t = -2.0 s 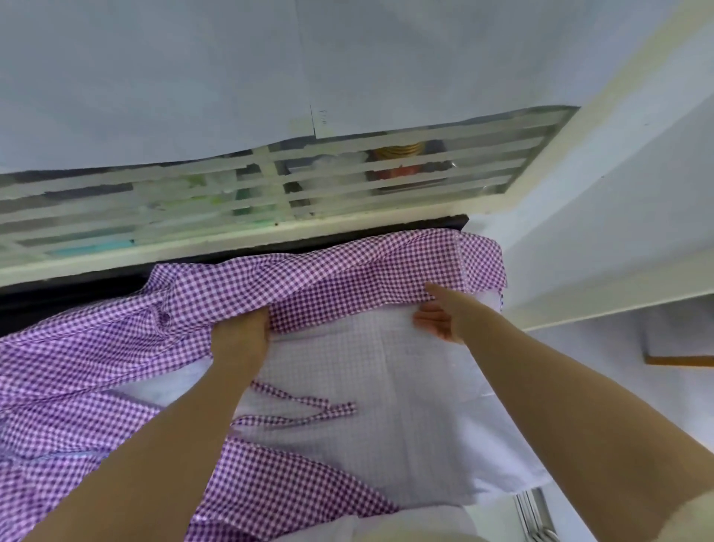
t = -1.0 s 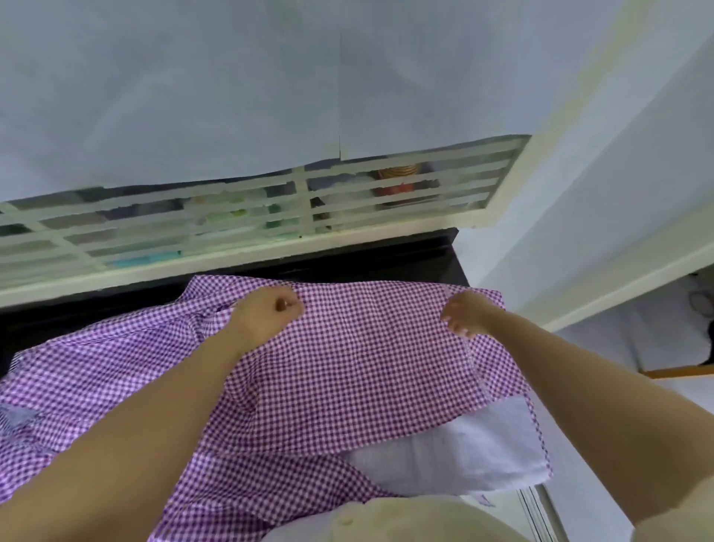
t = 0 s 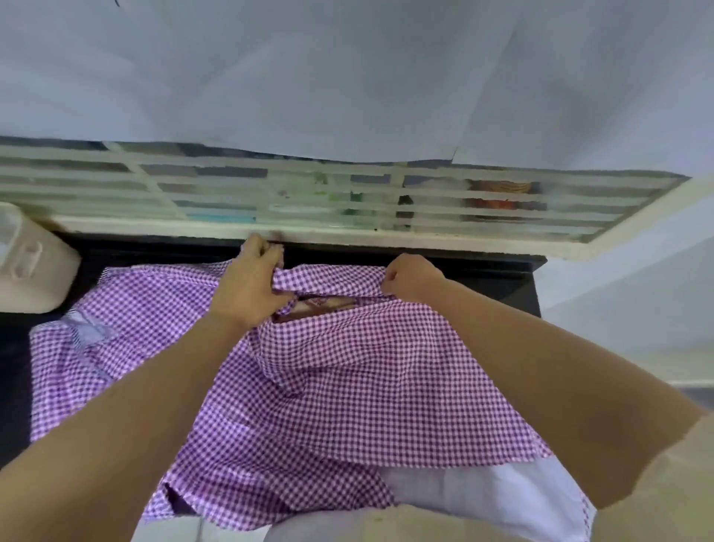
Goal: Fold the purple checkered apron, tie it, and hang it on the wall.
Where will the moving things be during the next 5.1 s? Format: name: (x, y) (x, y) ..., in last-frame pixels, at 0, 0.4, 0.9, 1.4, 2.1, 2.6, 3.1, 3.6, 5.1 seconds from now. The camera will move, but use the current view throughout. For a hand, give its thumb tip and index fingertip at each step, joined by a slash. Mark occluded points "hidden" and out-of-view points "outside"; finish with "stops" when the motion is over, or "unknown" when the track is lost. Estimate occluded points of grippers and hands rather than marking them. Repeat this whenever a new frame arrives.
purple checkered apron: (307, 386) (292, 386) (314, 383) (321, 351) (338, 375) (360, 381) (331, 376) (322, 379) (318, 389)
left hand: (291, 294)/(280, 270) (193, 231)/(175, 240) (307, 316)/(313, 306) (282, 242)/(274, 221) (324, 346)/(330, 326) (369, 354)/(367, 324) (334, 464)/(339, 433) (335, 430)/(332, 420) (270, 404)/(263, 372)
right hand: (387, 285)/(394, 296) (387, 292)/(387, 265) (491, 324)/(485, 303) (501, 284)/(510, 264) (540, 374)/(562, 371) (537, 373)/(554, 371) (476, 367)/(473, 365) (350, 495)/(358, 469) (379, 372)/(376, 361)

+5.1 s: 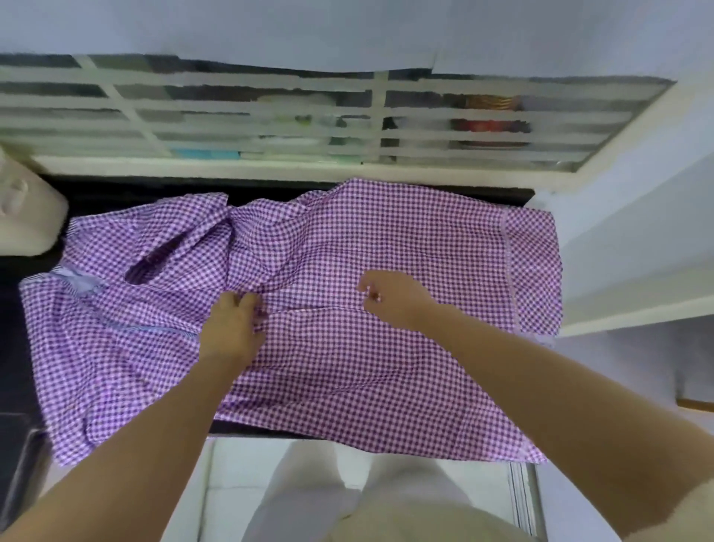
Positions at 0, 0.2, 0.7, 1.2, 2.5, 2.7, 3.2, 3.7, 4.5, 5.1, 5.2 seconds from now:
purple checkered apron: (307, 318) (294, 325) (276, 331) (274, 336) (287, 322) (290, 319) (293, 321) (287, 322) (282, 336) (272, 330) (277, 331)
left hand: (261, 335)/(254, 306) (269, 337)/(245, 306) (237, 345)/(226, 304) (243, 360)/(239, 339) (271, 302)/(271, 296) (271, 309)/(266, 305) (271, 309)/(270, 304) (264, 302)/(238, 313) (253, 305)/(253, 304) (244, 290)/(252, 302) (240, 292)/(238, 293)
right hand: (365, 299)/(363, 291) (300, 295)/(297, 293) (285, 322)/(288, 295) (274, 320)/(273, 301) (290, 294)/(301, 303) (322, 326)/(330, 330) (318, 308)/(330, 331) (303, 276)/(301, 287) (285, 307)/(282, 296) (254, 292)/(244, 279) (254, 303)/(243, 292)

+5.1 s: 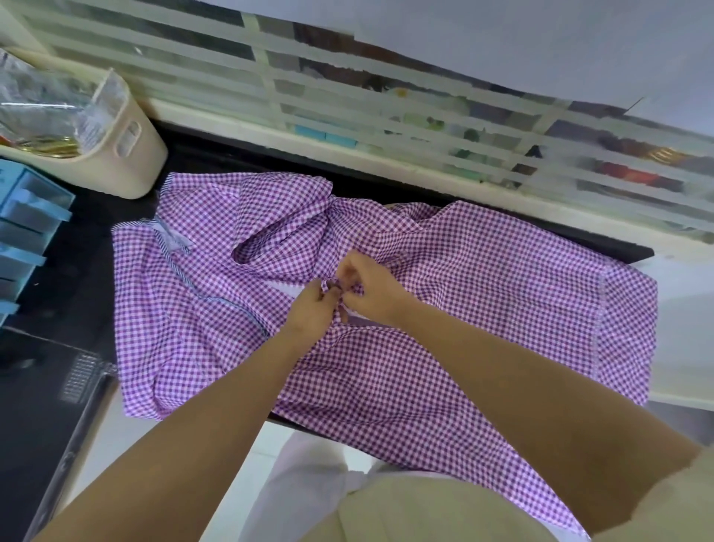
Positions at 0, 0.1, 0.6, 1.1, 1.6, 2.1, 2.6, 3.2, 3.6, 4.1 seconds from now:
purple checkered apron: (357, 335) (360, 336) (362, 339) (364, 338) (362, 336) (357, 335) (356, 330) (370, 334) (404, 341) (393, 333)
left hand: (335, 286)/(341, 301) (331, 287)/(326, 286) (338, 316)/(327, 294) (324, 312)/(335, 325) (350, 298)/(351, 299) (316, 287)/(306, 320) (318, 267)/(330, 287) (358, 318)/(358, 286) (411, 334)/(406, 298) (459, 361)/(454, 313)
right hand: (346, 292)/(341, 277) (344, 303)/(335, 288) (341, 304)/(339, 310) (348, 304)/(356, 316) (353, 303)/(360, 312) (368, 307)/(364, 308) (363, 301)/(371, 307) (396, 287)/(389, 268) (521, 371)/(543, 353) (606, 418)/(622, 428)

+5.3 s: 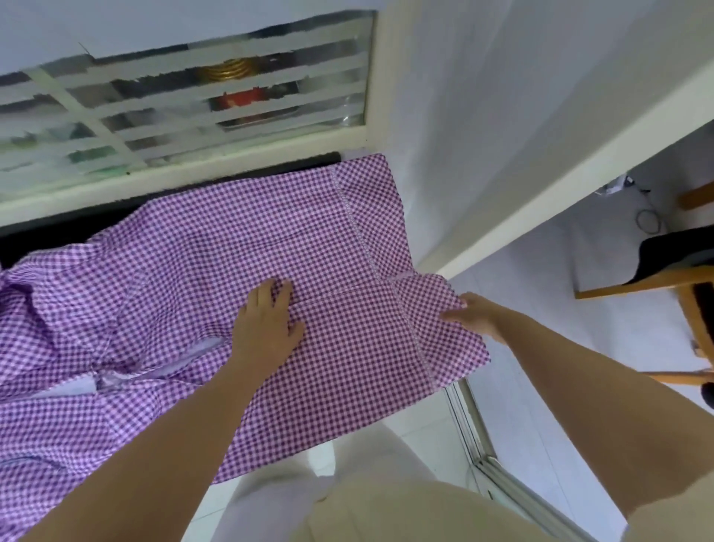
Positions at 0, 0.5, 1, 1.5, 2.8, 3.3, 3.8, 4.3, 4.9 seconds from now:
purple checkered apron: (206, 341) (168, 356) (83, 388) (75, 389) (53, 348) outside outside outside outside
left hand: (300, 323)/(283, 286) (96, 350)/(93, 336) outside outside outside outside outside outside outside
right hand: (438, 317)/(450, 305) (251, 293)/(241, 274) outside outside/(6, 298) outside outside outside outside outside

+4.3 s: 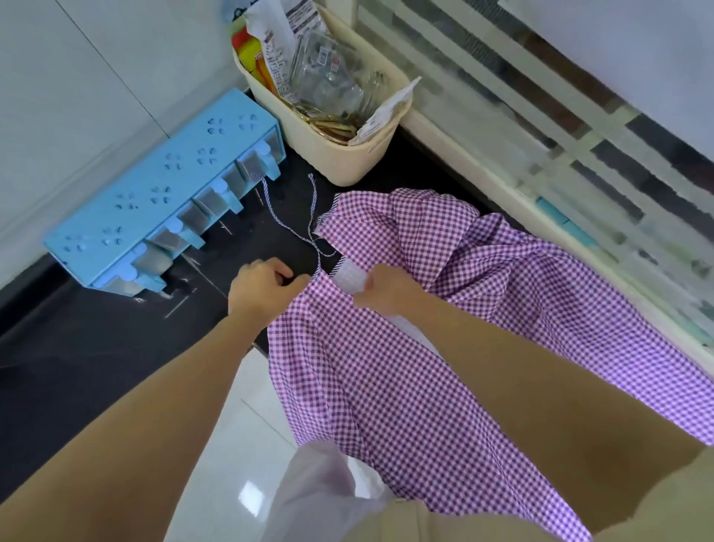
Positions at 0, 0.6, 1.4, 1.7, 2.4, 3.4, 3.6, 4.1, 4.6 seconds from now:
purple checkered apron: (491, 313) (490, 347) (512, 402) (502, 400) (524, 446) (544, 459) (537, 451) (543, 450) (531, 437)
left hand: (308, 272)/(291, 277) (283, 297)/(269, 303) (263, 420)/(264, 415) (309, 496)/(302, 482) (358, 371)/(397, 377) (415, 357)/(408, 339) (389, 365)/(380, 338) (353, 385)/(341, 364) (325, 384)/(305, 363)
right hand: (356, 297)/(371, 293) (387, 297)/(392, 292) (376, 376)/(384, 327) (375, 377)/(381, 324) (443, 331)/(427, 337) (494, 380)/(500, 343) (529, 396)/(557, 354) (602, 358)/(586, 359) (551, 360)/(558, 348)

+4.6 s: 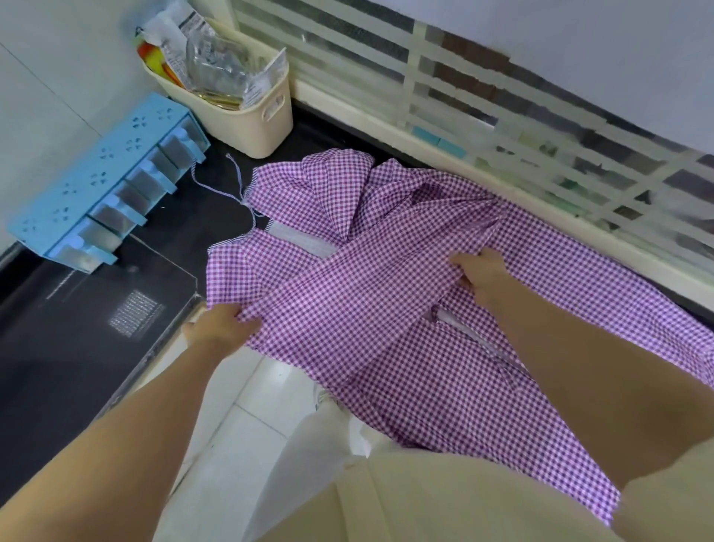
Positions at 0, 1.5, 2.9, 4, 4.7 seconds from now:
purple checkered apron: (446, 324) (442, 308) (451, 286) (447, 320) (448, 299)
left hand: (259, 312)/(245, 304) (336, 179)/(325, 187) (356, 263)/(349, 283) (320, 247)/(311, 258) (371, 180)/(354, 191)
right hand: (449, 255)/(462, 250) (389, 255)/(399, 217) (364, 305)/(364, 300) (403, 262)/(405, 273) (409, 189)/(412, 198)

